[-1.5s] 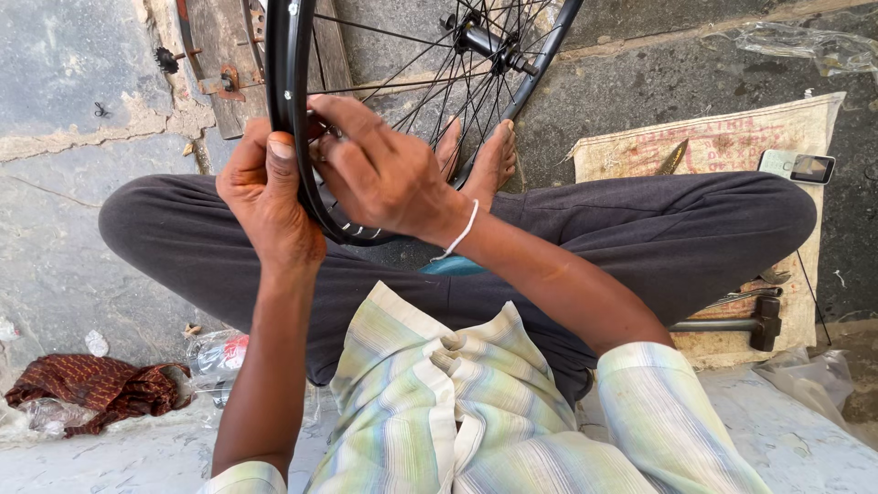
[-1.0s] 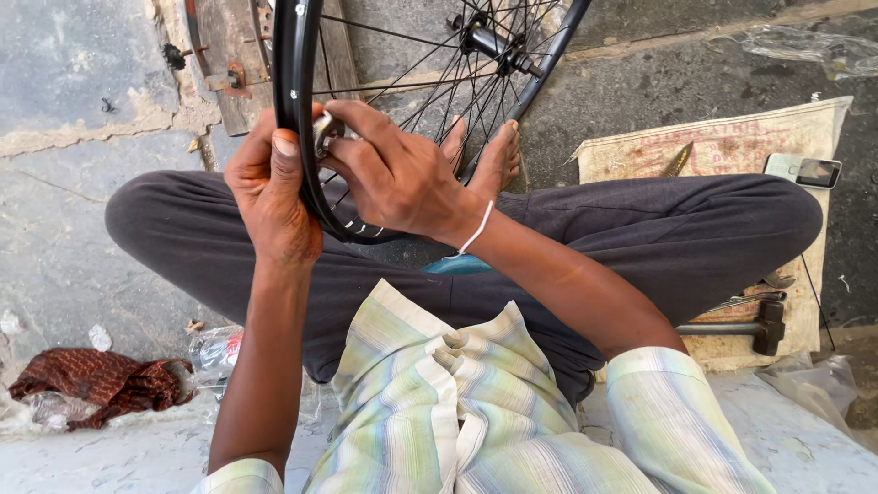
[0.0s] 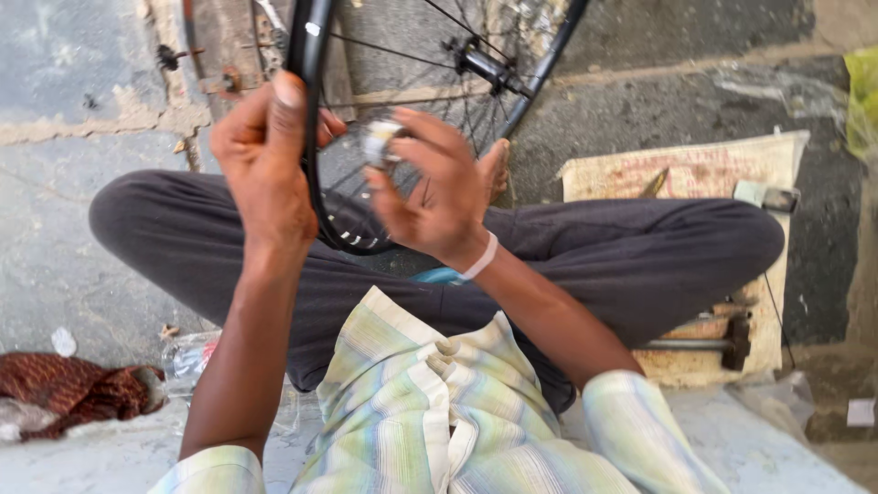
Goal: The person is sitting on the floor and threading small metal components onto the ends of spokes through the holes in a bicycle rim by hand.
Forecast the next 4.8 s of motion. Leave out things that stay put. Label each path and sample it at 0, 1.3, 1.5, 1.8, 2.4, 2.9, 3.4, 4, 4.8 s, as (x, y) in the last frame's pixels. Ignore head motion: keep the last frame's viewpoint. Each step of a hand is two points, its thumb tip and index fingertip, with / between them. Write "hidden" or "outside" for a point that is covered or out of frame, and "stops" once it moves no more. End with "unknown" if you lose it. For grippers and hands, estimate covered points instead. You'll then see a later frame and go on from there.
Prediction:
black spoked bicycle wheel: (464, 75) (440, 72) (443, 69) (444, 66) (460, 54) (471, 52) (473, 56) (478, 56) (494, 56)
round silver spoke wrench: (381, 143) (353, 176) (364, 172) (354, 166) (354, 163) (350, 166) (349, 170) (350, 167) (355, 133)
left hand: (281, 89)/(317, 116) (314, 172)/(337, 159) (314, 172)/(338, 159) (314, 175)/(338, 166) (314, 162)/(327, 164) (310, 165)/(334, 169) (312, 171)/(331, 160) (317, 169)/(332, 164) (304, 135)/(317, 133)
right hand: (369, 155)/(397, 126) (359, 200)/(351, 150) (356, 180)/(359, 144) (359, 186)/(363, 153) (363, 199)/(356, 162) (362, 189)/(360, 161) (361, 181)/(356, 151) (349, 195)/(363, 168) (363, 157)/(357, 107)

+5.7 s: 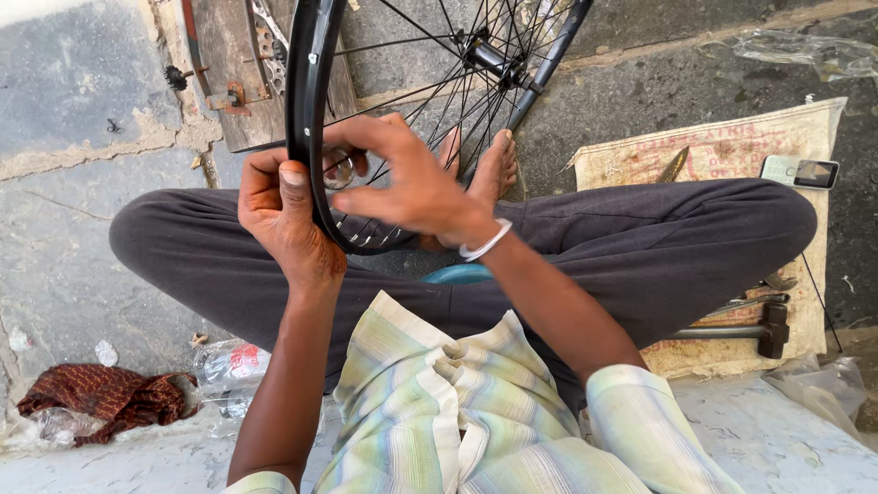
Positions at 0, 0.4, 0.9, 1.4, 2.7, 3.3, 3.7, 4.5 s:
black spoked bicycle wheel: (466, 74) (464, 72) (457, 69) (472, 70) (443, 74) (431, 78) stops
round silver spoke wrench: (336, 169) (331, 165) (321, 161) (338, 154) (355, 140) (319, 180) (311, 176) (317, 171)
left hand: (286, 165)/(298, 156) (283, 171)/(298, 161) (287, 169)/(298, 152) (297, 159)/(310, 147) (272, 162)/(311, 175) (272, 179)/(294, 171) (275, 177)/(300, 164) (282, 177)/(301, 171)
right hand: (337, 188)/(322, 143) (342, 203)/(330, 156) (345, 184)/(351, 160) (342, 165)/(345, 155) (361, 167)/(359, 120) (322, 200)/(310, 157) (314, 208)/(302, 169) (328, 201)/(311, 149)

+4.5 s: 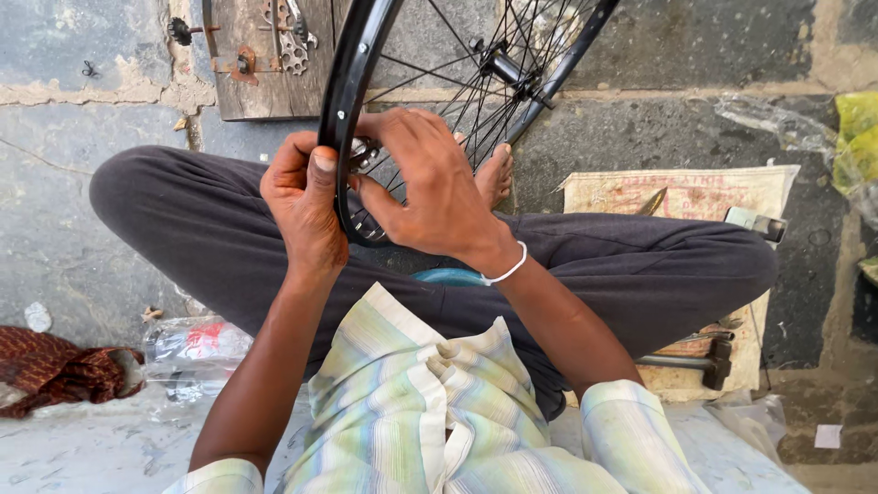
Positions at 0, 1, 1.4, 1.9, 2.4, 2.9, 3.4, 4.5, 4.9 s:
black spoked bicycle wheel: (483, 78) (500, 78) (511, 83) (519, 84) (509, 82) stops
round silver spoke wrench: (361, 152) (363, 113) (369, 120) (377, 116) (372, 116) (350, 108) (358, 107) (358, 111) (366, 120)
left hand: (322, 153)/(337, 152) (315, 108)/(324, 97) (335, 124)/(341, 105) (342, 107)/(349, 98) (325, 110)/(340, 98) (321, 115)/(338, 102) (321, 109)/(333, 99) (323, 109)/(337, 101) (325, 114)/(339, 109)
right hand: (364, 184)/(361, 130) (374, 151)/(367, 96) (371, 142)/(387, 118) (374, 133)/(395, 113) (354, 127)/(378, 101) (348, 131)/(371, 115) (350, 133)/(376, 115) (354, 131)/(375, 112) (354, 128)/(371, 96)

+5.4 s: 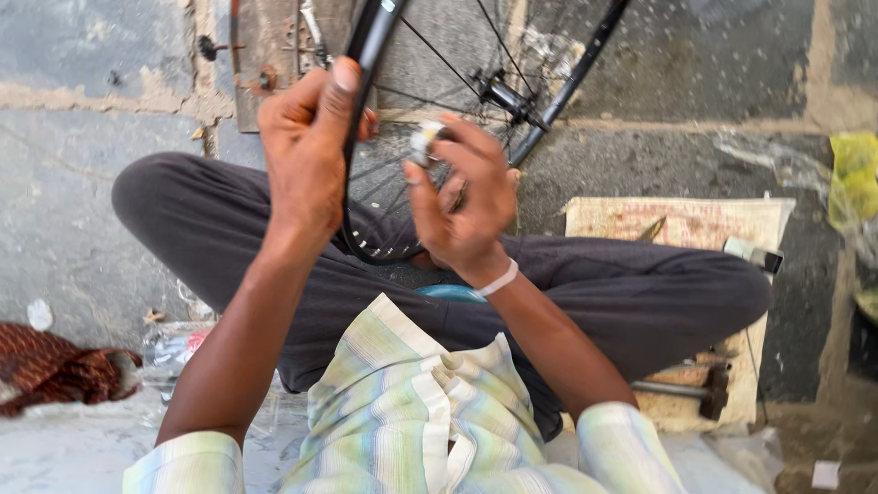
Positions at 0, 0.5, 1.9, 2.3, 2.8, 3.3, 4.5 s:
black spoked bicycle wheel: (487, 99) (481, 88) (500, 85) (501, 84) (512, 88) (513, 83) (517, 90)
round silver spoke wrench: (428, 143) (365, 164) (375, 168) (429, 136) (372, 137) (379, 130) (402, 128)
left hand: (338, 65)/(359, 111) (332, 158)/(342, 166) (339, 166)/(350, 153) (332, 113)/(347, 130) (333, 125)/(344, 126) (322, 127)/(338, 137) (342, 131)/(359, 113)
right hand: (411, 151)/(436, 124) (379, 184)/(372, 157) (374, 201)/(365, 149) (418, 160)/(431, 131) (396, 154)/(388, 123) (393, 166)/(393, 143) (386, 154)/(407, 120)

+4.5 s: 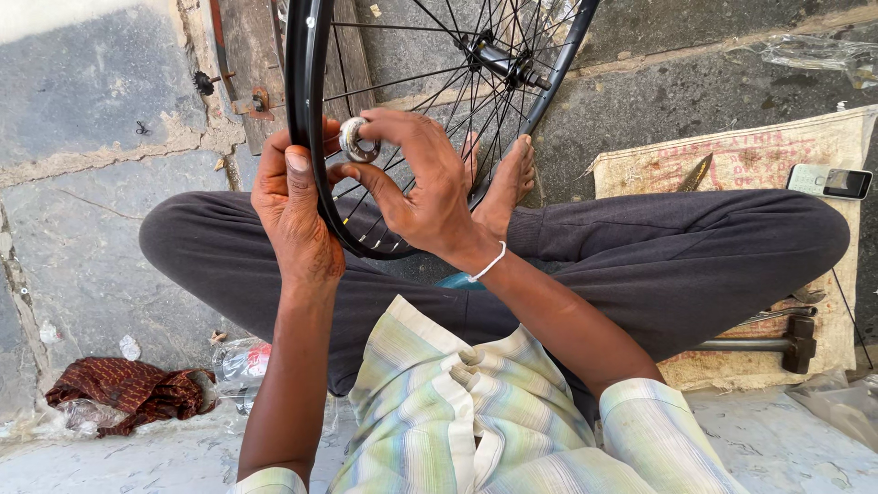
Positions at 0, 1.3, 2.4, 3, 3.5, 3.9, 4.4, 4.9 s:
black spoked bicycle wheel: (469, 75) (463, 75) (469, 73) (460, 75) (453, 82) (450, 84) stops
round silver spoke wrench: (359, 139) (329, 158) (338, 156) (333, 153) (328, 159) (376, 121) (331, 171) (342, 174)
left hand: (296, 155)/(315, 131) (290, 159)/(310, 156) (296, 160)/(311, 149) (291, 160)/(297, 149) (257, 163)/(302, 139) (291, 152)/(325, 174) (299, 172)/(315, 162) (305, 174)/(324, 158)
right hand: (350, 167)/(362, 129) (344, 175)/(344, 150) (335, 170)/(340, 141) (351, 194)/(321, 131) (330, 186)/(337, 156) (374, 156)/(375, 118) (339, 189)/(341, 171) (331, 185)/(337, 166)

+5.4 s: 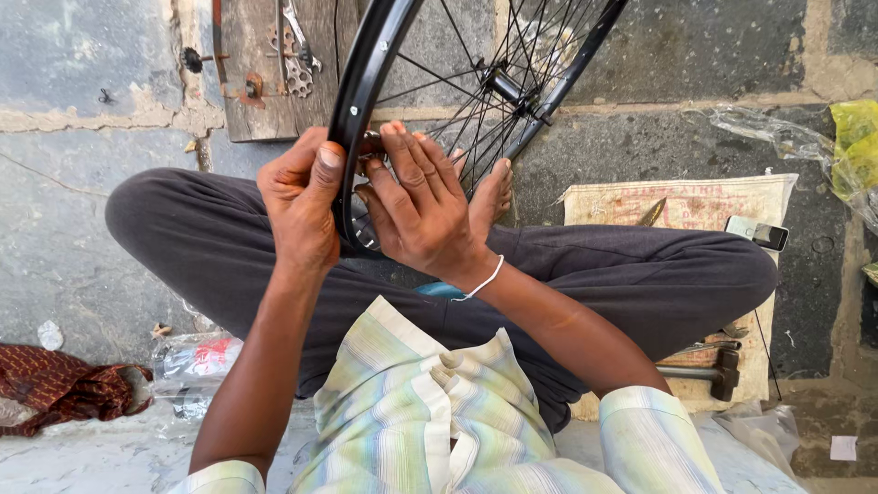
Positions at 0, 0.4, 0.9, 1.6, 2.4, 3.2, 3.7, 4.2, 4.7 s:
black spoked bicycle wheel: (487, 93) (490, 86) (482, 91) (472, 89) (483, 91) (484, 90) (486, 94) (495, 94) (468, 95)
round silver spoke wrench: (370, 148) (360, 150) (392, 131) (341, 137) (348, 145) (351, 145) (354, 147) (361, 149) (424, 149)
left hand: (337, 148)/(360, 140) (326, 149)/(339, 152) (323, 116)/(346, 143) (295, 139)/(310, 139) (306, 144)/(320, 141) (315, 148)/(323, 139) (310, 146)/(321, 145) (321, 147)/(327, 134) (302, 111)/(346, 144)
right hand: (368, 183)/(378, 153) (360, 150)/(369, 130) (376, 160)/(400, 129) (360, 166)/(355, 133) (357, 182)/(350, 139) (363, 182)/(355, 141) (370, 170)/(372, 147) (363, 160)/(370, 133) (411, 166)/(431, 137)

